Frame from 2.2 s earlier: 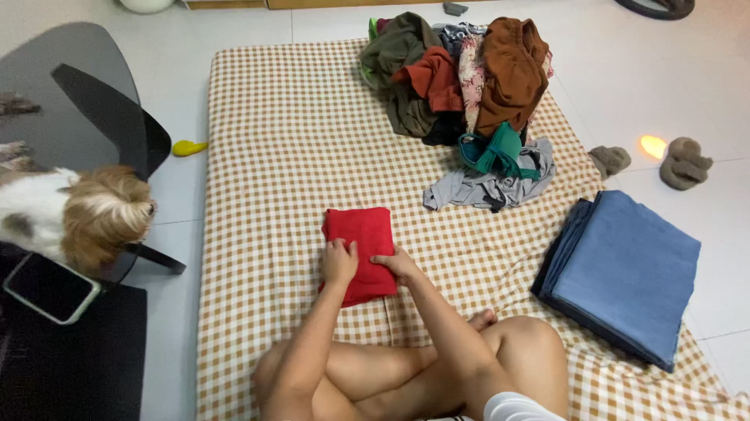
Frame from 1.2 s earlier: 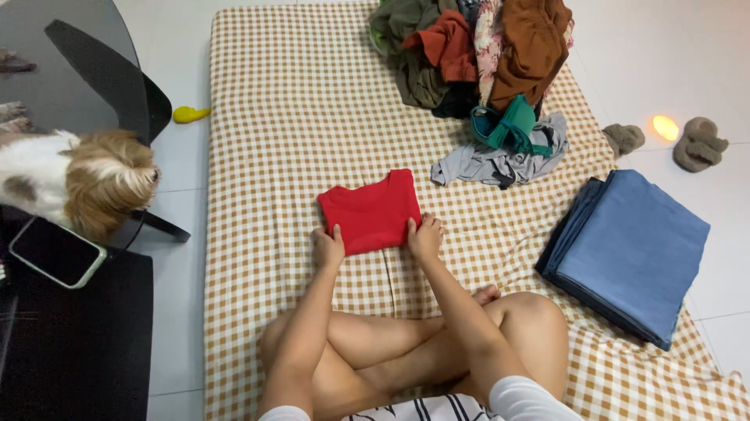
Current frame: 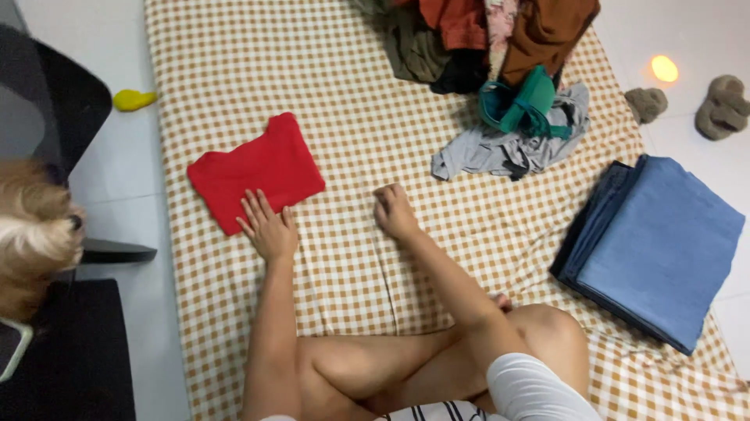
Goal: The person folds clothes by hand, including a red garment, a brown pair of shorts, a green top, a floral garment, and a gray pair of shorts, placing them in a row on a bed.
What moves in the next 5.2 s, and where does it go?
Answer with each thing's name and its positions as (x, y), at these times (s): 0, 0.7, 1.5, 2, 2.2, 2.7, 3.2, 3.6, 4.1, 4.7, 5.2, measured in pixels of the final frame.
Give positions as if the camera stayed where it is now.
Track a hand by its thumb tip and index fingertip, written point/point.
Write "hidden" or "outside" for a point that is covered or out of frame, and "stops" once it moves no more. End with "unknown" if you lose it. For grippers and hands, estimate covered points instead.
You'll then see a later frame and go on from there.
red shirt: (257, 174) (263, 211) stops
brown shorts: (548, 33) outside (444, 252) (453, 383) outside outside outside outside outside outside outside
left hand: (289, 208)/(261, 191) (385, 215)/(367, 188) (415, 317)/(412, 304) (439, 386)/(441, 361) (451, 407)/(452, 378) outside outside outside outside outside outside
right hand: (379, 202)/(378, 193) (535, 39)/(542, 37) (418, 299)/(430, 266) (468, 380)/(456, 368) outside/(577, 417) outside outside outside outside outside outside

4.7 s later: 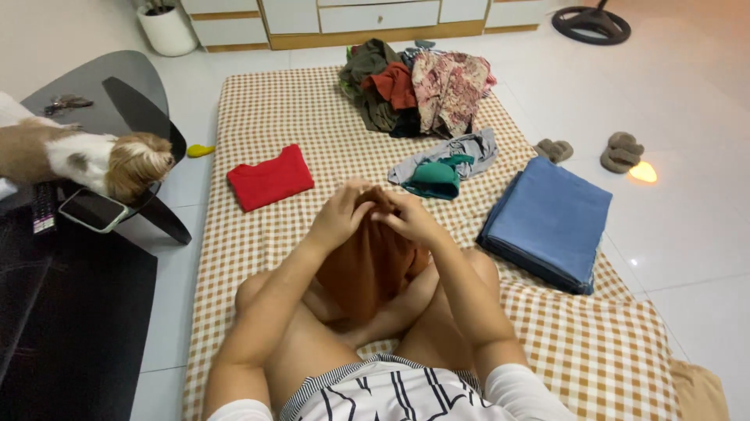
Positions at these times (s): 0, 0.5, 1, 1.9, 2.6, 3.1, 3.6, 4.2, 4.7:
brown shorts: (369, 257) (370, 252) (367, 255) (364, 261) (334, 217) (348, 267) (349, 233) (362, 215) (355, 258)
left hand: (371, 203)/(367, 184) (354, 226)/(348, 222) (346, 241)/(358, 231) (352, 230)/(345, 217) (267, 203)/(256, 197) (294, 231)/(301, 223) (286, 204)/(270, 202) (329, 170)/(312, 167) (366, 208)/(356, 184)
right hand: (373, 217)/(374, 198) (372, 216)/(374, 203) (372, 208)/(370, 196) (354, 229)/(353, 215) (430, 170)/(427, 174) (430, 235)/(408, 204) (428, 191)/(430, 187) (403, 165)/(411, 148) (363, 224)/(366, 193)

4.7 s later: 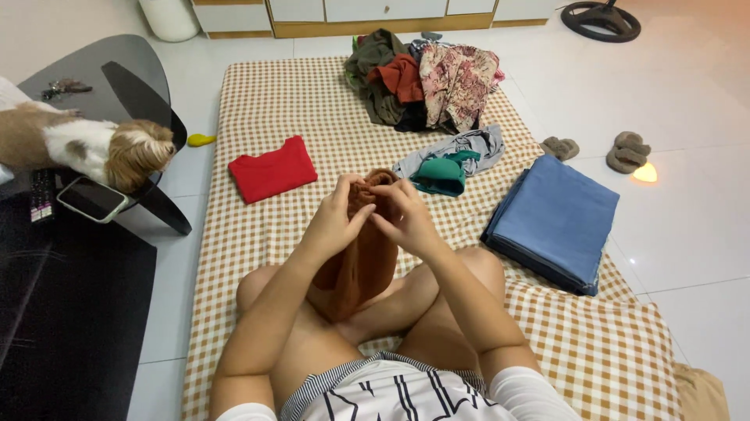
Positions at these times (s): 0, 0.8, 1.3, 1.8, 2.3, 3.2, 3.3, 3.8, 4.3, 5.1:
brown shorts: (361, 255) (385, 255) (359, 154) (367, 216) (367, 227) (368, 231) (372, 224) (415, 209) (397, 283) (362, 237)
left hand: (373, 204)/(363, 180) (344, 213)/(347, 194) (314, 180)/(332, 166) (342, 220)/(342, 216) (339, 200)/(325, 184) (338, 199)/(339, 192) (333, 193)/(334, 189) (387, 208)/(380, 203) (402, 241)/(400, 236) (275, 211)/(271, 207)
right hand: (369, 221)/(373, 189) (417, 222)/(422, 202) (391, 182)/(380, 170) (385, 224)/(386, 218) (402, 195)/(400, 184) (417, 206)/(417, 204) (434, 198)/(433, 198) (443, 231)/(438, 210) (412, 250)/(411, 239) (488, 240)/(489, 234)

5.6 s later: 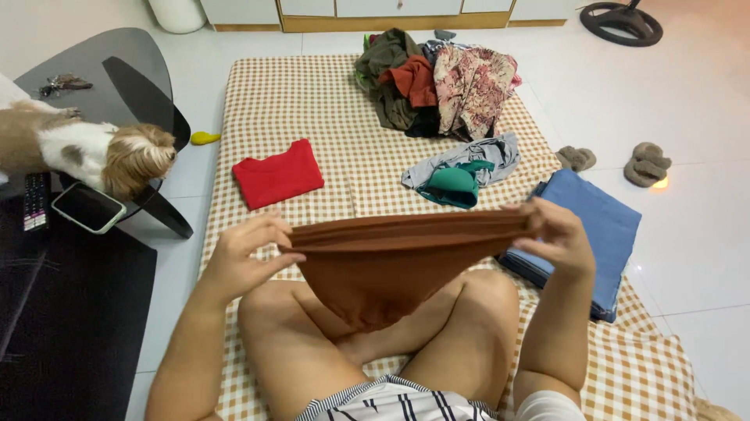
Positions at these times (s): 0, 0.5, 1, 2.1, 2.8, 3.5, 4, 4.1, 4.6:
brown shorts: (393, 260) (384, 171) (370, 249) (374, 229) (366, 152) (365, 160) stops
rust-red shorts: (411, 78) (411, 78) (411, 78) (411, 78) (411, 78) (411, 78) (421, 61) (419, 67) (403, 230)
left hand: (300, 257)/(281, 246) (310, 179)/(303, 159) (317, 266)/(325, 256) (341, 218)/(334, 231) (345, 138)/(335, 132) (352, 130)/(334, 119) (354, 137)/(338, 126) (354, 140)/(338, 128) (407, 178)/(404, 166)
right hand: (514, 245)/(537, 238) (462, 174)/(474, 149) (446, 260)/(440, 255) (401, 225)/(411, 229) (395, 135)/(406, 124) (382, 127)/(390, 122) (444, 75)/(442, 82) (447, 94)/(444, 99) (406, 191)/(400, 183)

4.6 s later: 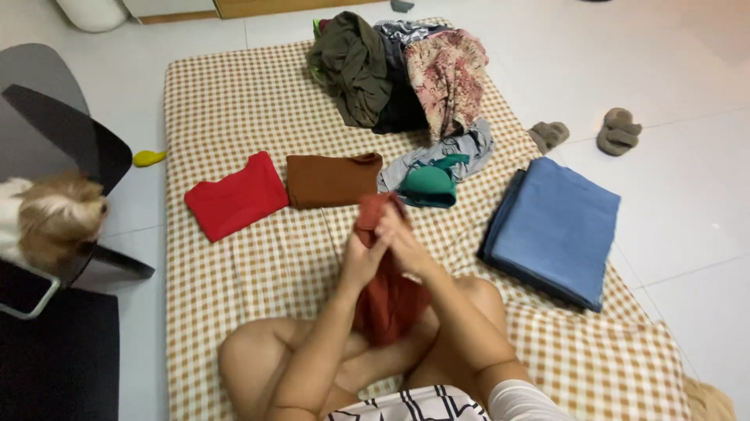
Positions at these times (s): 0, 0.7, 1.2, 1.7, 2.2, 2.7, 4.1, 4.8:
rust-red shorts: (387, 281) (383, 320) (386, 297) (406, 291) (402, 301) (331, 294) (356, 338) (397, 285)
left hand: (385, 231)/(379, 214) (393, 337)/(389, 337) (357, 323)/(373, 309) (336, 327)/(349, 322) (347, 327)/(374, 319) (339, 310)/(359, 302) (384, 343)/(389, 345) (268, 319)/(281, 311)
right hand: (384, 232)/(376, 221) (382, 321)/(380, 303) (387, 336)/(375, 310) (520, 336)/(490, 332) (494, 282)/(477, 298) (388, 321)/(385, 310) (349, 352)/(335, 329) (465, 309)/(465, 296)

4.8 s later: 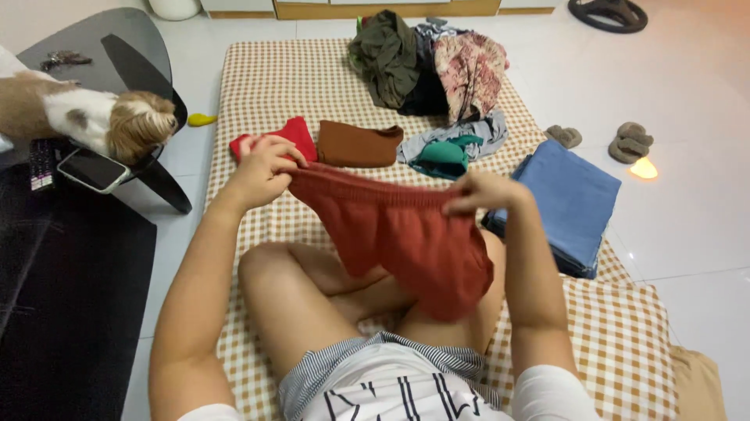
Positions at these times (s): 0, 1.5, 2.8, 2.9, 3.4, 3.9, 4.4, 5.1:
rust-red shorts: (398, 234) (376, 205) (371, 225) (371, 206) (364, 194) (361, 216) (362, 217) (363, 224)
left hand: (286, 179)/(296, 177) (358, 155)/(354, 147) (351, 167)/(334, 148) (351, 158)/(334, 135) (343, 234)/(356, 225) (342, 219)/(318, 202) (334, 176)/(322, 170) (334, 193)/(331, 187)
right hand: (449, 211)/(452, 205) (393, 181)/(387, 161) (394, 160)/(401, 145) (389, 147)/(394, 127) (393, 232)/(386, 228) (386, 202)/(387, 194) (386, 178)/(392, 167) (391, 199)/(392, 194)

